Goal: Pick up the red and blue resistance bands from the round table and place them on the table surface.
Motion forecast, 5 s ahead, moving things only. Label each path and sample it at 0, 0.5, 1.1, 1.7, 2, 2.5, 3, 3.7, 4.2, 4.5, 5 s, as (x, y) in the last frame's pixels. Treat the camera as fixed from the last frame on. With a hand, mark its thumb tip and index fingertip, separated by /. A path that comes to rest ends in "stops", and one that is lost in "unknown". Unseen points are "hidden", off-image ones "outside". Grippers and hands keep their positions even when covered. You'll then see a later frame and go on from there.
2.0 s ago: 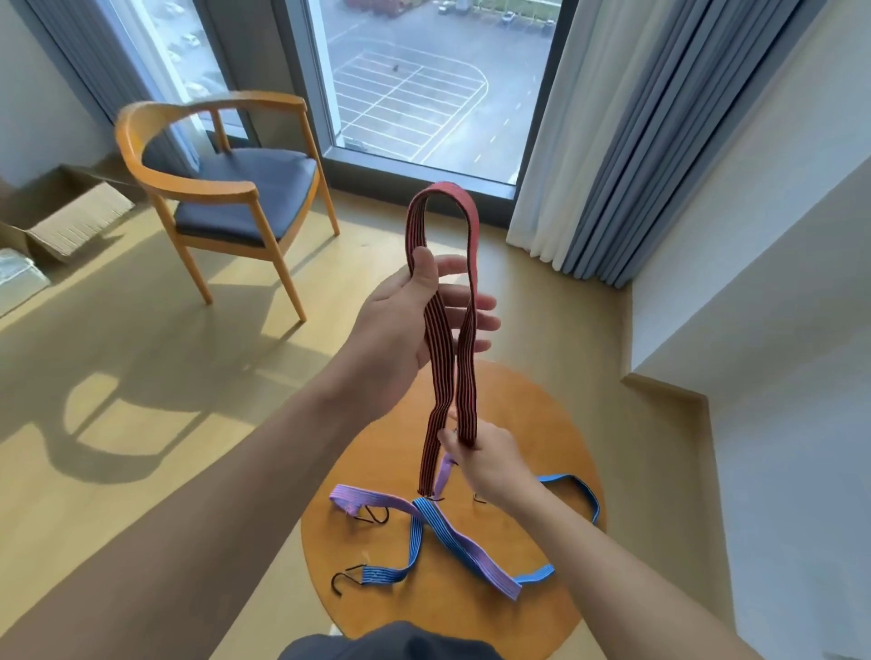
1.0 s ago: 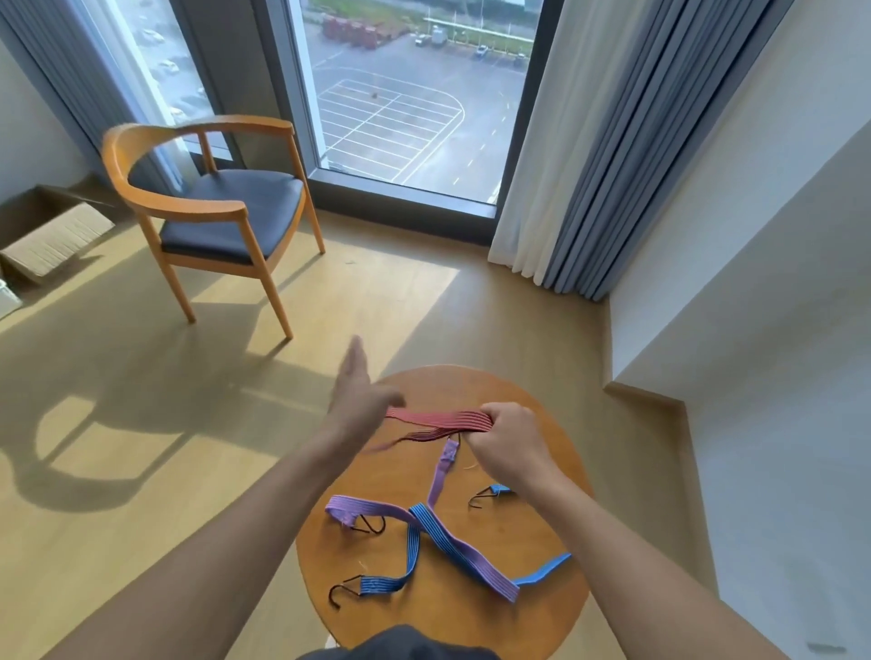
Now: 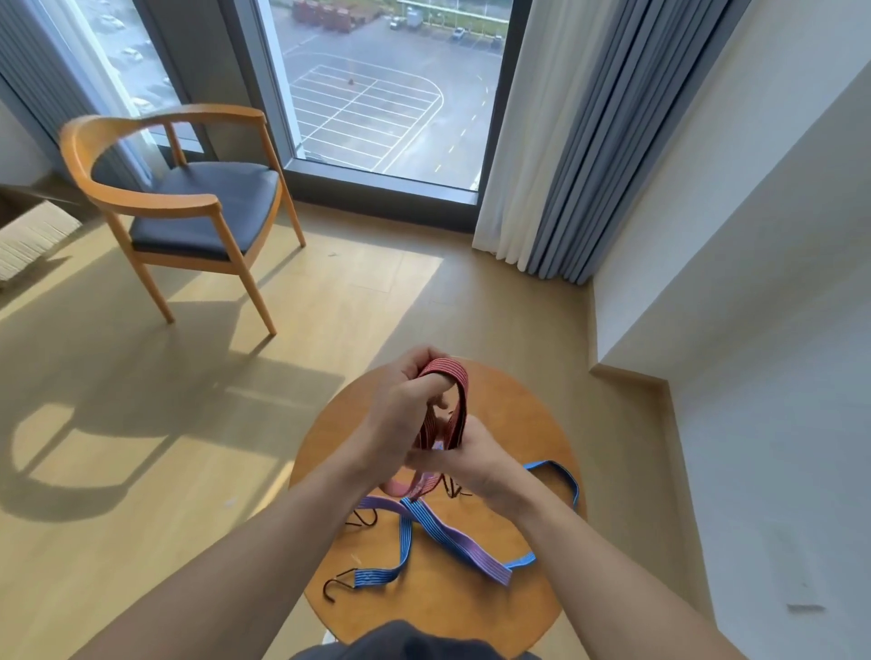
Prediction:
red striped band with hooks: (442, 419) (458, 406) (420, 461) (348, 521) (333, 520) (390, 432) (422, 331) (431, 355) (404, 327) (375, 324) (323, 344)
blue striped band with hooks: (435, 529) (435, 529) (435, 529) (435, 529) (440, 528) (449, 425) (479, 344) (485, 358) (443, 373) (420, 375) (365, 388)
purple band with hooks: (470, 547) (470, 547) (470, 547) (470, 547) (470, 547) (470, 547) (470, 547) (470, 547) (470, 547) (470, 547) (394, 516)
left hand: (449, 383)/(454, 378) (486, 476)/(484, 409) (437, 483)/(435, 477) (369, 512)/(361, 528) (356, 511)/(351, 528) (420, 438)/(430, 421) (450, 336)/(466, 333) (494, 402)/(473, 395) (456, 349)/(436, 367) (433, 358)/(417, 370) (373, 364)/(366, 377)
right hand: (401, 462)/(403, 447) (425, 400)/(441, 428) (434, 462)/(441, 449) (458, 555)/(467, 521) (460, 545)/(460, 542) (456, 424)/(447, 423) (465, 366)/(466, 336) (484, 301)/(480, 303) (506, 444)/(494, 427) (442, 521)/(442, 471) (416, 482)/(425, 498)

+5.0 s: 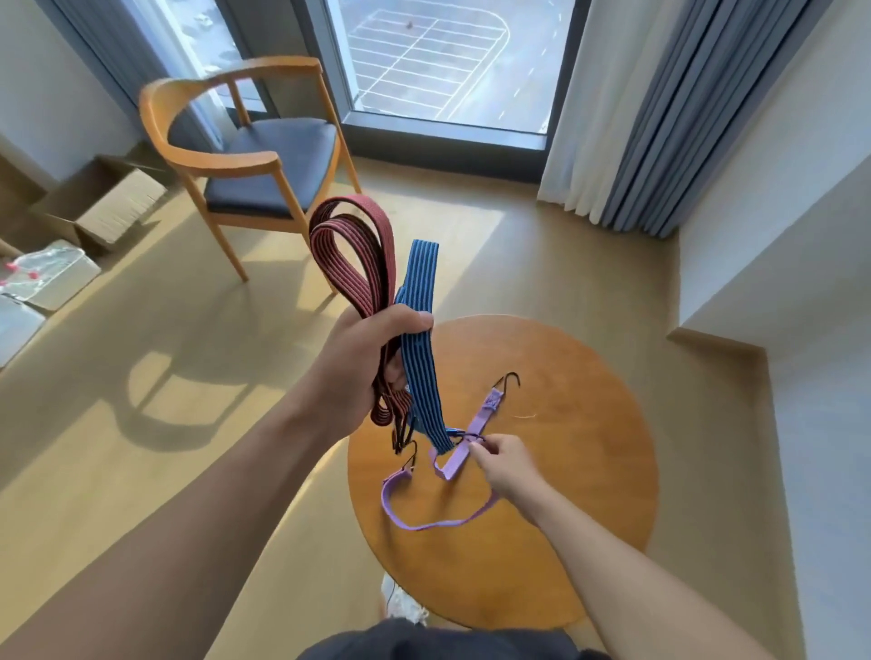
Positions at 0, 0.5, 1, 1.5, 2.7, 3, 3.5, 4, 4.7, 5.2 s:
red striped band with hooks: (373, 299) (400, 286) (433, 267) (490, 286) hidden hidden hidden hidden hidden hidden
blue striped band with hooks: (418, 347) (442, 330) (493, 310) (539, 364) hidden hidden hidden hidden hidden hidden
purple band with hooks: (449, 476) (493, 475) stops
left hand: (426, 321)/(419, 336) (449, 307)/(435, 327) (485, 280)/(461, 299) (507, 320)/(488, 349) unknown
right hand: (472, 445)/(480, 461) (515, 441)/(529, 411) (458, 381)/(462, 365) (505, 472)/(505, 472) unknown

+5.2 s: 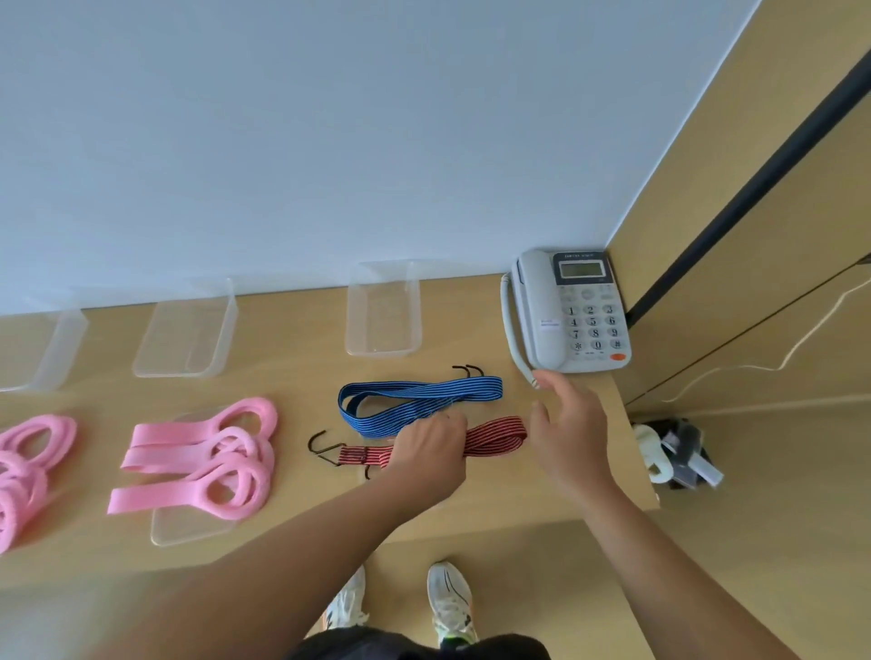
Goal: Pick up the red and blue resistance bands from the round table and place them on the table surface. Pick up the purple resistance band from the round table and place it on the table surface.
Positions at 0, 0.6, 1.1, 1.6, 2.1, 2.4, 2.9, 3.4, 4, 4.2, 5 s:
red striped band with hooks: (470, 440) (393, 465) stops
left hand: (456, 438)/(453, 437) (386, 491)/(368, 436) outside outside outside outside outside unknown
right hand: (539, 403)/(534, 371) (405, 423)/(403, 384) outside outside outside outside outside unknown

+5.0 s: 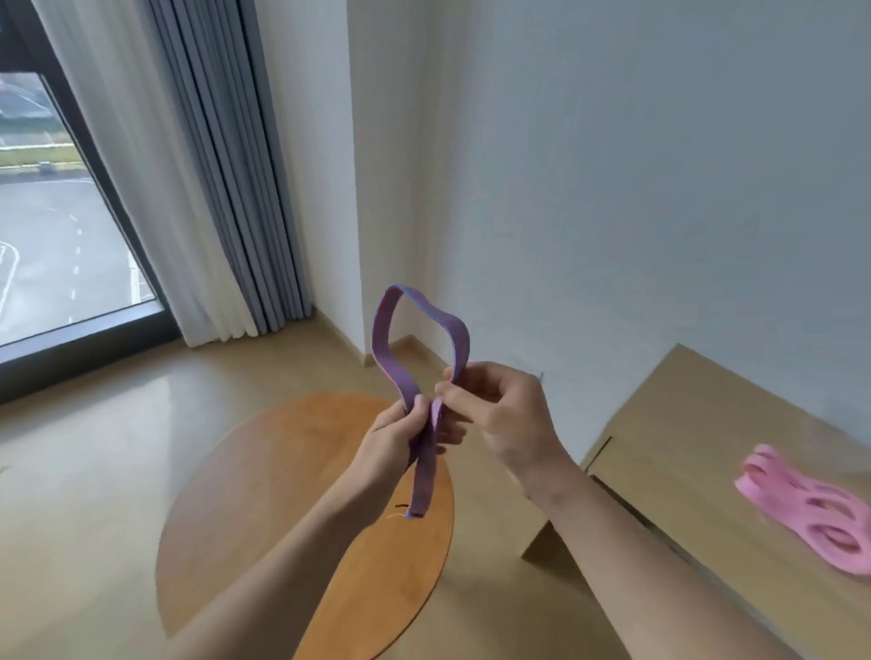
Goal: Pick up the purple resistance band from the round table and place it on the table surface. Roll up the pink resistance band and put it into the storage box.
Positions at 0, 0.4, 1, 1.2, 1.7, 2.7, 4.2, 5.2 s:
purple band with hooks: (422, 388) (635, 501) outside outside outside outside outside outside
pink figure-eight resistance band: (800, 524) (800, 524) (800, 524) (800, 524) (800, 524) (800, 524) (800, 524) outside
left hand: (426, 397)/(450, 412) (638, 546)/(629, 523) outside outside outside outside (754, 522)/(738, 498) outside
right hand: (441, 387)/(441, 393) (666, 517)/(662, 428) outside outside outside outside outside outside

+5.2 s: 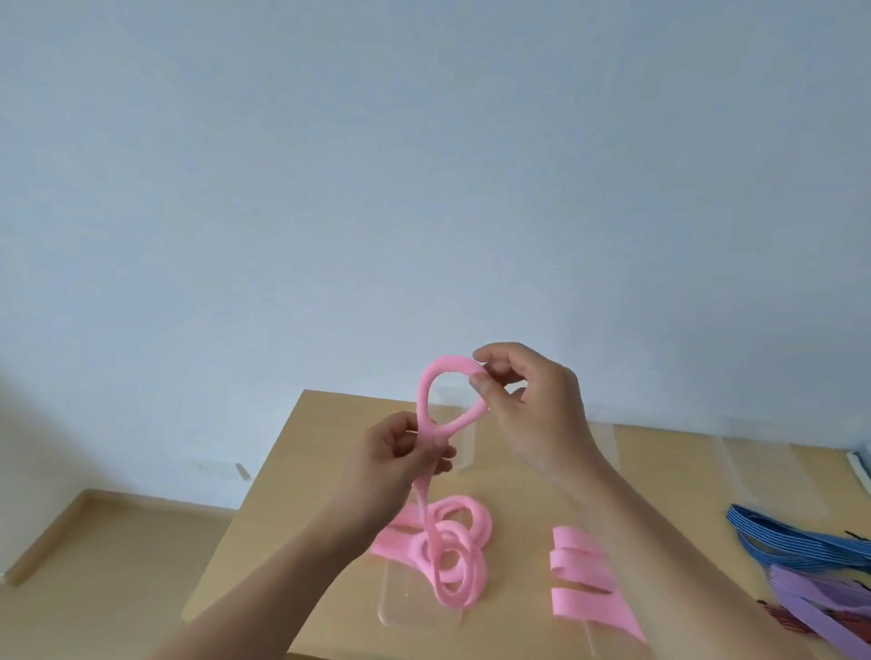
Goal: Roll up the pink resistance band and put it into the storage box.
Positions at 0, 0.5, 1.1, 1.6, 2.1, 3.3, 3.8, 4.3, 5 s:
pink figure-eight resistance band: (430, 449) (412, 363) (388, 364) (390, 360) (388, 374) (379, 389) (372, 393) (380, 387) (367, 387)
left hand: (439, 437)/(442, 438) (399, 321)/(425, 328) (366, 331)/(397, 320) (364, 325)/(394, 327) (358, 347)/(386, 339) (366, 375)/(363, 339) (360, 379)/(375, 369) (364, 369)/(382, 378) (346, 341)/(379, 361)
right hand: (475, 376)/(474, 367) (429, 316)/(421, 311) (392, 334)/(388, 288) (379, 325)/(371, 320) (392, 341)/(386, 349) (374, 357)/(353, 362) (377, 356)/(361, 356) (387, 348)/(372, 341) (375, 341)/(354, 335)

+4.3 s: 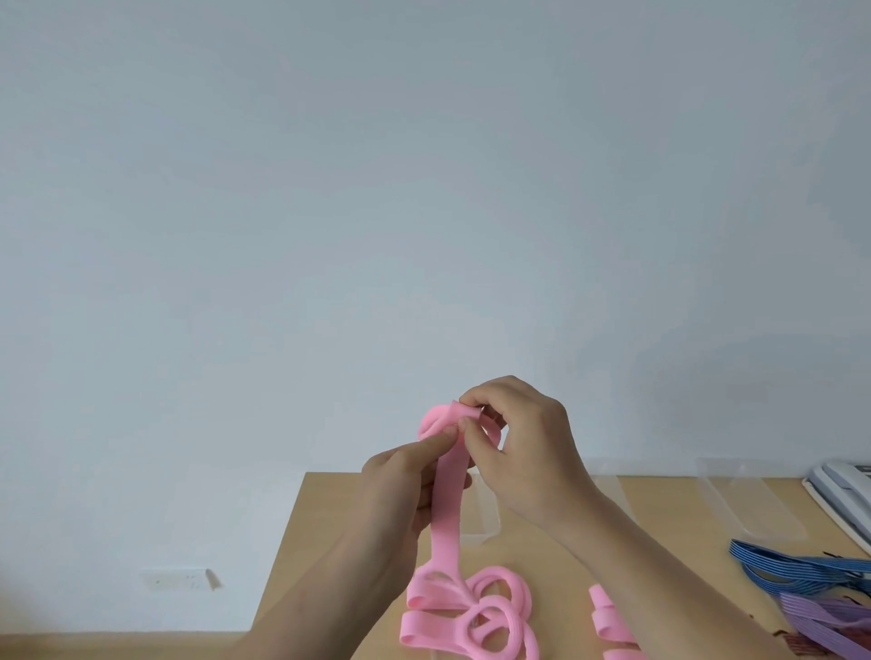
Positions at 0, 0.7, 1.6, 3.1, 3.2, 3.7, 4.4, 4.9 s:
pink figure-eight resistance band: (452, 456) (444, 456) (462, 449) (461, 453) (462, 452) (471, 450) (470, 459) (470, 461)
left hand: (458, 439)/(471, 446) (453, 414)/(469, 430) (461, 430)/(476, 448) (474, 428)/(482, 421) (475, 436)/(475, 413) (470, 420)/(484, 447) (471, 424)/(483, 440) (466, 438)/(483, 447)
right hand: (477, 417)/(466, 412) (468, 411)/(451, 408) (482, 419)/(476, 413) (473, 419)/(459, 420) (482, 426)/(467, 423) (491, 412)/(483, 407) (494, 427)/(485, 425) (485, 427)/(474, 428)

